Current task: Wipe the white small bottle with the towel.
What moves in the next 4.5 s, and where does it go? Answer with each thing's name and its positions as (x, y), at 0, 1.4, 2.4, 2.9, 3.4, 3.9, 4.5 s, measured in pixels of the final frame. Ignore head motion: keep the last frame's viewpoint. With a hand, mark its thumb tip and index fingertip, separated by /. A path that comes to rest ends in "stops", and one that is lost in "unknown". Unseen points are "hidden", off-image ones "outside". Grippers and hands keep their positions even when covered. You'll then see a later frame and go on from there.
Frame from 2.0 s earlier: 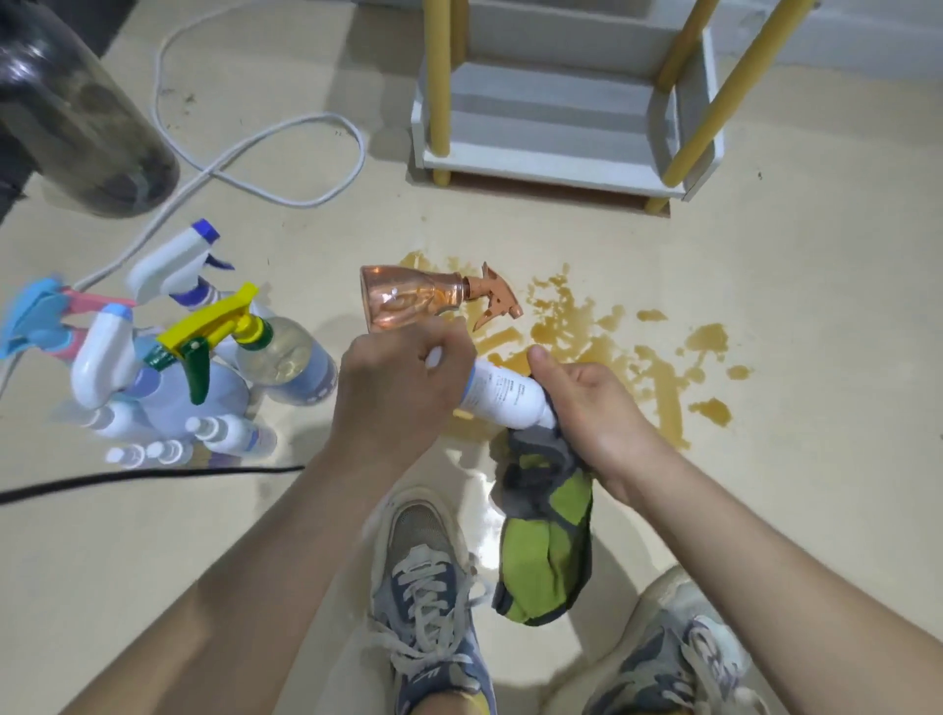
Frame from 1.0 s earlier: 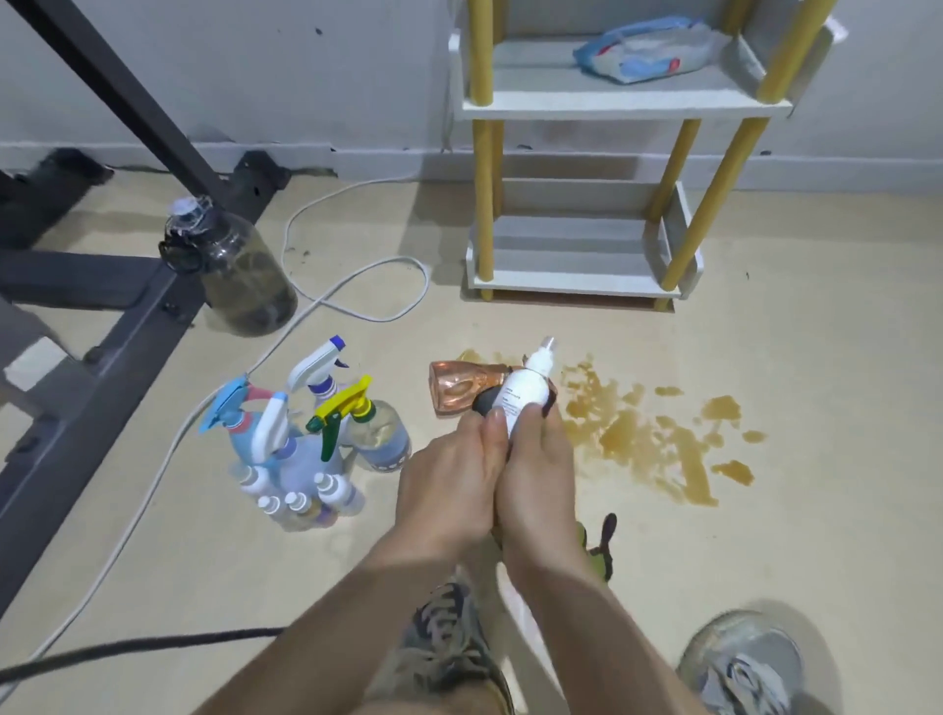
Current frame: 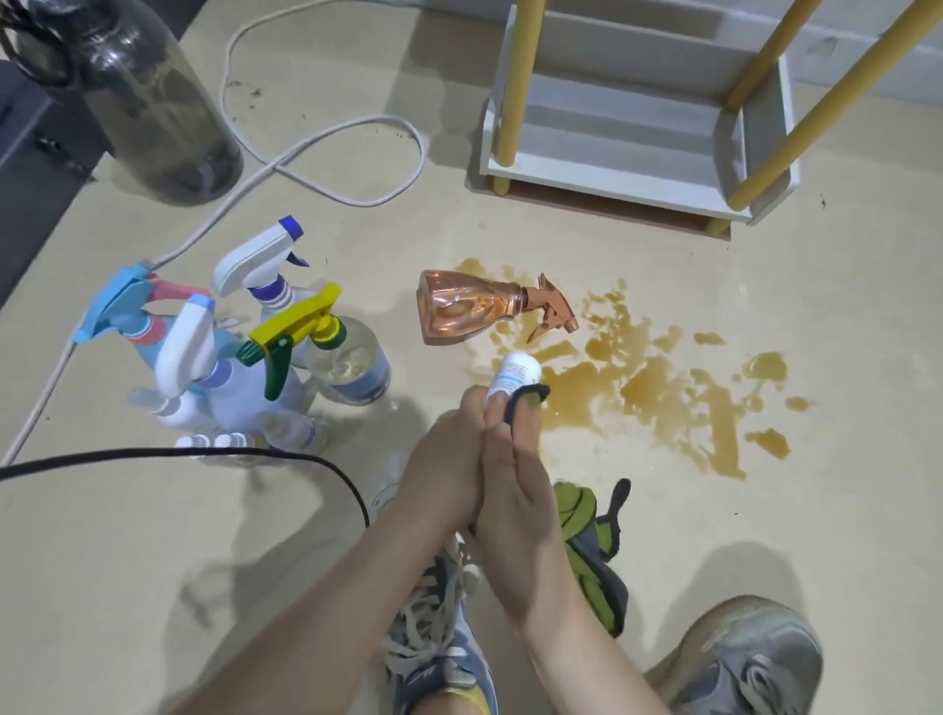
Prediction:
small white spray bottle: (510, 391) (484, 442) (487, 482) (483, 453) (507, 462) (498, 442) (673, 487)
green and gray towel: (584, 545) (555, 555) (554, 540) (550, 545) (562, 543) (529, 507) (725, 695)
left hand: (512, 406)/(499, 411) (514, 434)/(511, 436) (503, 525)/(519, 446) (473, 436)/(460, 457) (476, 465)/(478, 445) (494, 432)/(488, 414) (620, 492)/(659, 317)
right hand: (487, 415)/(501, 381) (500, 362)/(474, 418) (504, 536)/(501, 526) (497, 486)/(509, 453) (527, 508)/(509, 496) (585, 349)/(535, 374) (697, 376)/(621, 461)

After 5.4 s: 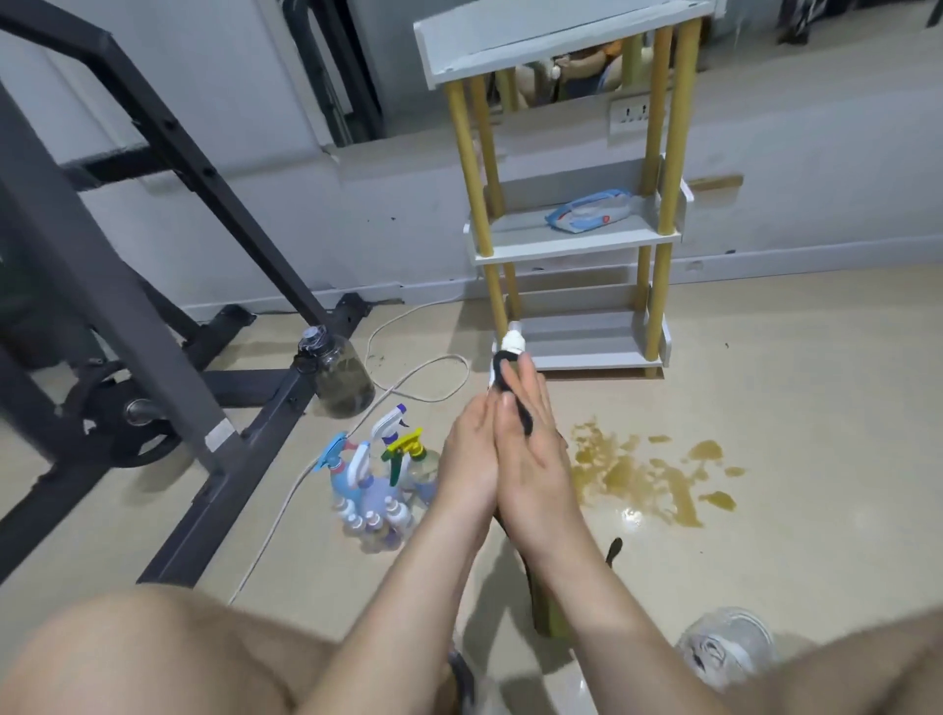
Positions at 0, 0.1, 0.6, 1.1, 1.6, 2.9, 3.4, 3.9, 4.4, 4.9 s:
small white spray bottle: (510, 361) (509, 380) (491, 475) (474, 469) (485, 474) (438, 489) (429, 493) (435, 505) (416, 512) (430, 528)
green and gray towel: (547, 597) (543, 599) (515, 547) (522, 525) (529, 531) (488, 557) (483, 560) (492, 567) (470, 566) (490, 572)
left hand: (509, 387)/(529, 406) (517, 424)/(539, 431) (488, 477)/(502, 478) (466, 490)/(477, 499) (473, 482)/(483, 476) (424, 464)/(423, 477) (435, 445)/(438, 472) (439, 467)/(434, 473) (403, 488)/(408, 508) (423, 495)/(425, 518)
right hand: (501, 392)/(496, 354) (499, 410)/(497, 372) (500, 424)/(480, 450) (449, 488)/(446, 467) (465, 467)/(457, 458) (455, 520)/(452, 471) (436, 538)/(448, 521) (457, 544)/(463, 516) (416, 521)/(438, 480) (432, 492)/(451, 532)

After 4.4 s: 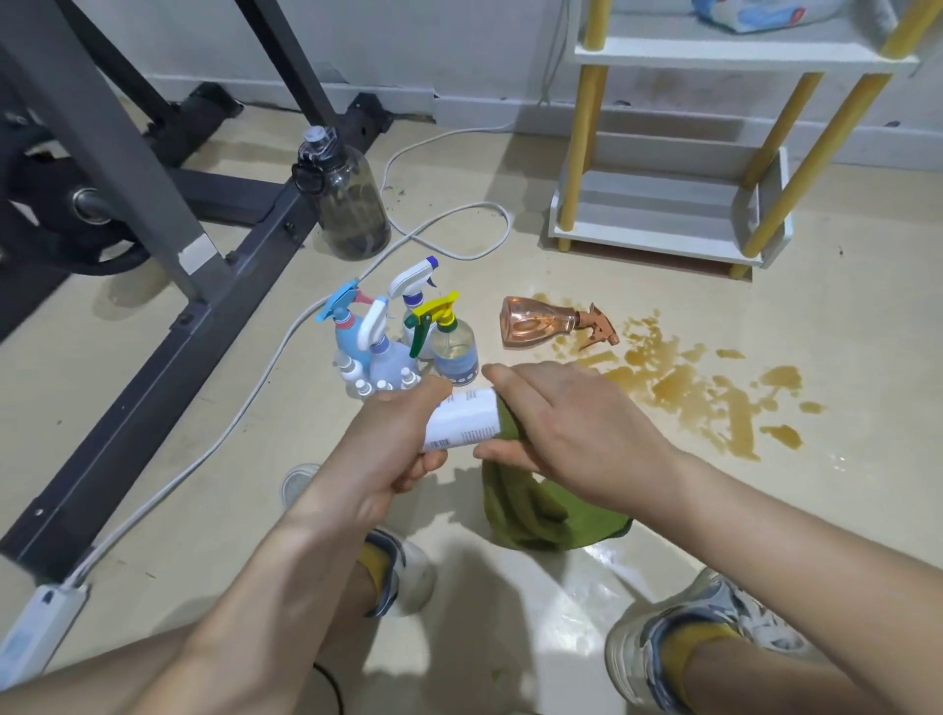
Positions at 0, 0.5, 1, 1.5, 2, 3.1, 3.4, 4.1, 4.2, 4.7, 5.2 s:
small white spray bottle: (467, 417) (489, 445) (490, 431) (496, 450) (537, 461) (546, 372) (556, 387) (612, 422) (606, 434) (525, 384) (527, 404)
green and gray towel: (539, 506) (565, 517) (553, 521) (580, 525) (585, 509) (632, 522) (573, 486) (585, 502) (612, 525) (669, 459) (556, 481)
left hand: (450, 381)/(456, 409) (486, 401)/(482, 430) (455, 395)/(468, 423) (459, 366)/(495, 437) (514, 449)/(514, 441) (523, 375)/(527, 381) (546, 393)/(537, 401) (571, 380)/(556, 326) (577, 395)/(570, 324) (555, 359)/(532, 375) (501, 394)/(494, 374)
right hand: (474, 436)/(500, 377) (493, 394)/(514, 453) (517, 375)/(533, 402) (541, 366)/(577, 409) (579, 375)/(572, 409) (560, 375)/(529, 366) (581, 364)/(533, 391) (612, 377)/(562, 394) (597, 389)/(549, 410) (547, 399)/(553, 364) (608, 371)/(588, 345)

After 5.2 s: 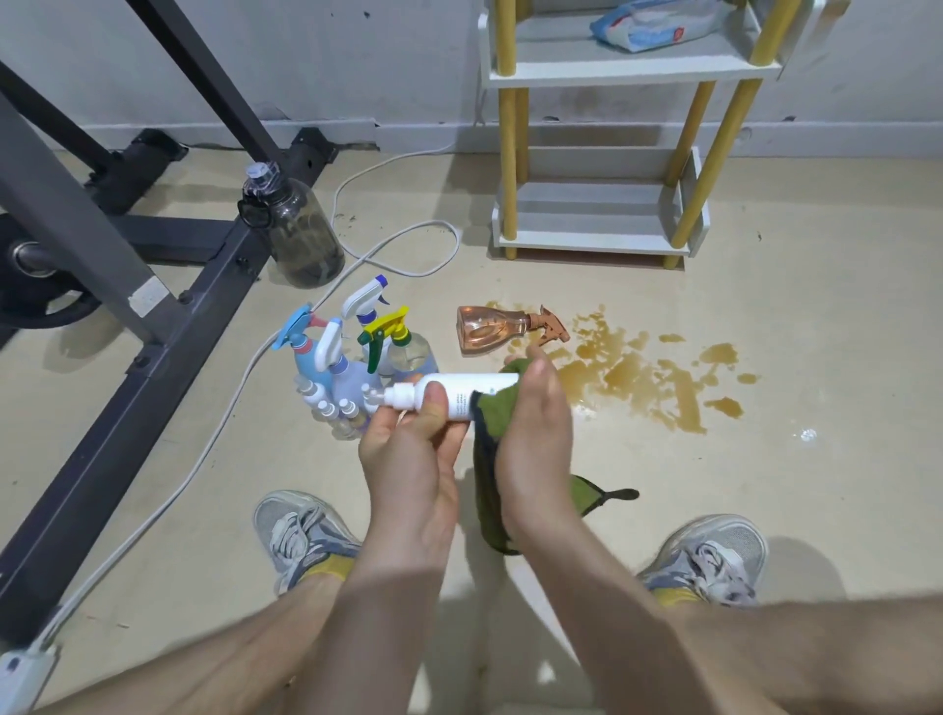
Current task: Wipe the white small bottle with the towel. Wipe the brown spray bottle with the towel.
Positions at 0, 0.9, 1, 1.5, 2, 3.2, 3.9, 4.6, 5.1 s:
small white spray bottle: (458, 395) (464, 469) (449, 462) (363, 426) (371, 432) stops
green and gray towel: (498, 464) (488, 522) (476, 515) (463, 477) (457, 475) (672, 321) (526, 365) (570, 390) (561, 402)
brown spray bottle: (501, 327) (501, 327) (501, 327) (501, 327) (501, 327) (501, 327) (512, 307) (529, 346) (515, 364)
left hand: (441, 391)/(434, 374) (466, 446)/(454, 436) (443, 436)/(439, 422) (363, 410)/(359, 409) (369, 417)/(367, 425) (627, 188)/(615, 205) (479, 325)/(491, 303) (509, 380)/(493, 372) (517, 388)/(491, 373)
right hand: (531, 358)/(516, 338) (457, 415)/(445, 432) (437, 402)/(421, 422) (480, 423)/(462, 414) (472, 453)/(463, 431) (794, 63)/(809, 58) (529, 346)/(537, 354) (502, 360)/(504, 353) (516, 349)/(511, 354)

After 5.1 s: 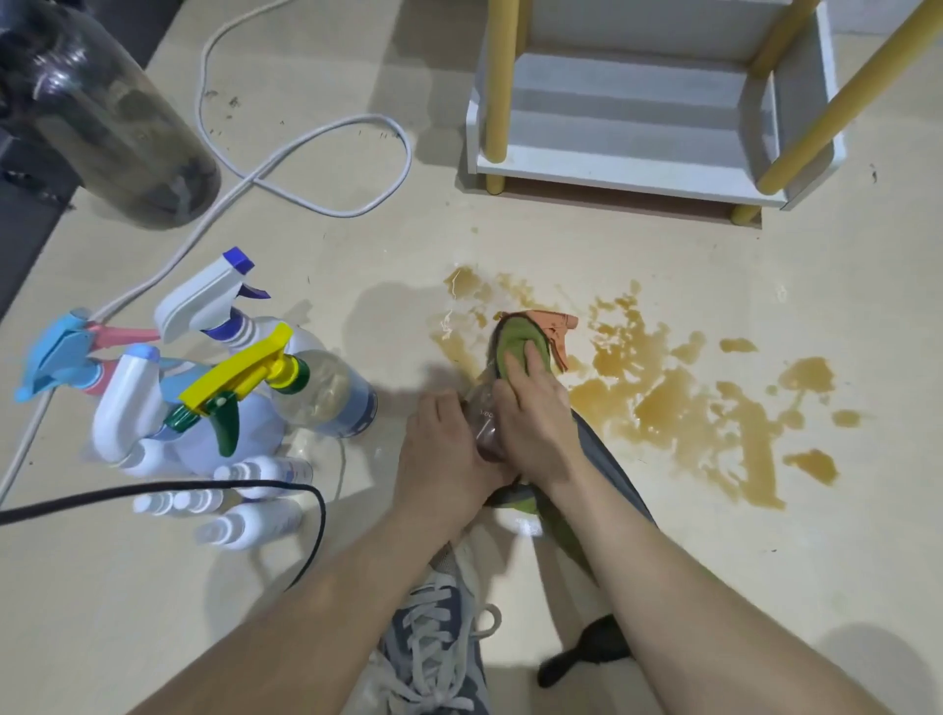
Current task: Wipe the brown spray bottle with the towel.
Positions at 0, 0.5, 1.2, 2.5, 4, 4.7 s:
green and gray towel: (575, 472) (594, 528) (619, 541) (623, 550) (610, 538) (612, 576)
brown spray bottle: (501, 398) (514, 418) (499, 427) (535, 468) (528, 465) (554, 496)
left hand: (503, 445)/(461, 412) (529, 479)/(480, 419) (515, 492)/(475, 461) (524, 564)/(520, 483) (488, 553)/(486, 458) (543, 570)/(511, 475)
right hand: (504, 379)/(494, 375) (516, 375)/(517, 341) (519, 481)/(523, 442) (528, 522)/(520, 470) (491, 526)/(476, 501) (612, 531)/(597, 504)

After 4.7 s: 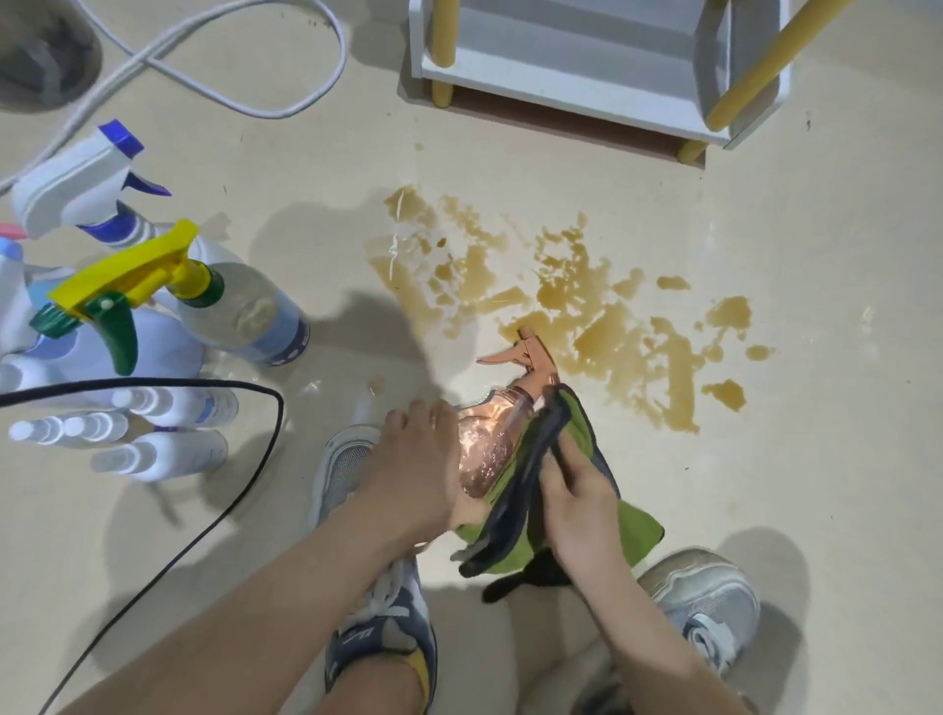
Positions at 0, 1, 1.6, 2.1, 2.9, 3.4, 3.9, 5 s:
green and gray towel: (545, 494) (715, 673) (486, 612) (391, 540) (399, 535) (340, 542) (459, 552) (505, 637)
brown spray bottle: (494, 423) (570, 513) (198, 570) (241, 521) (277, 516) (293, 548) (315, 531) (331, 563)
right hand: (547, 454)/(535, 430) (468, 604)/(486, 430) (236, 582)/(210, 535) (352, 418)/(326, 456) (313, 401)/(305, 432) (329, 360)/(312, 430) (316, 371)/(383, 408) (365, 415)/(325, 488)

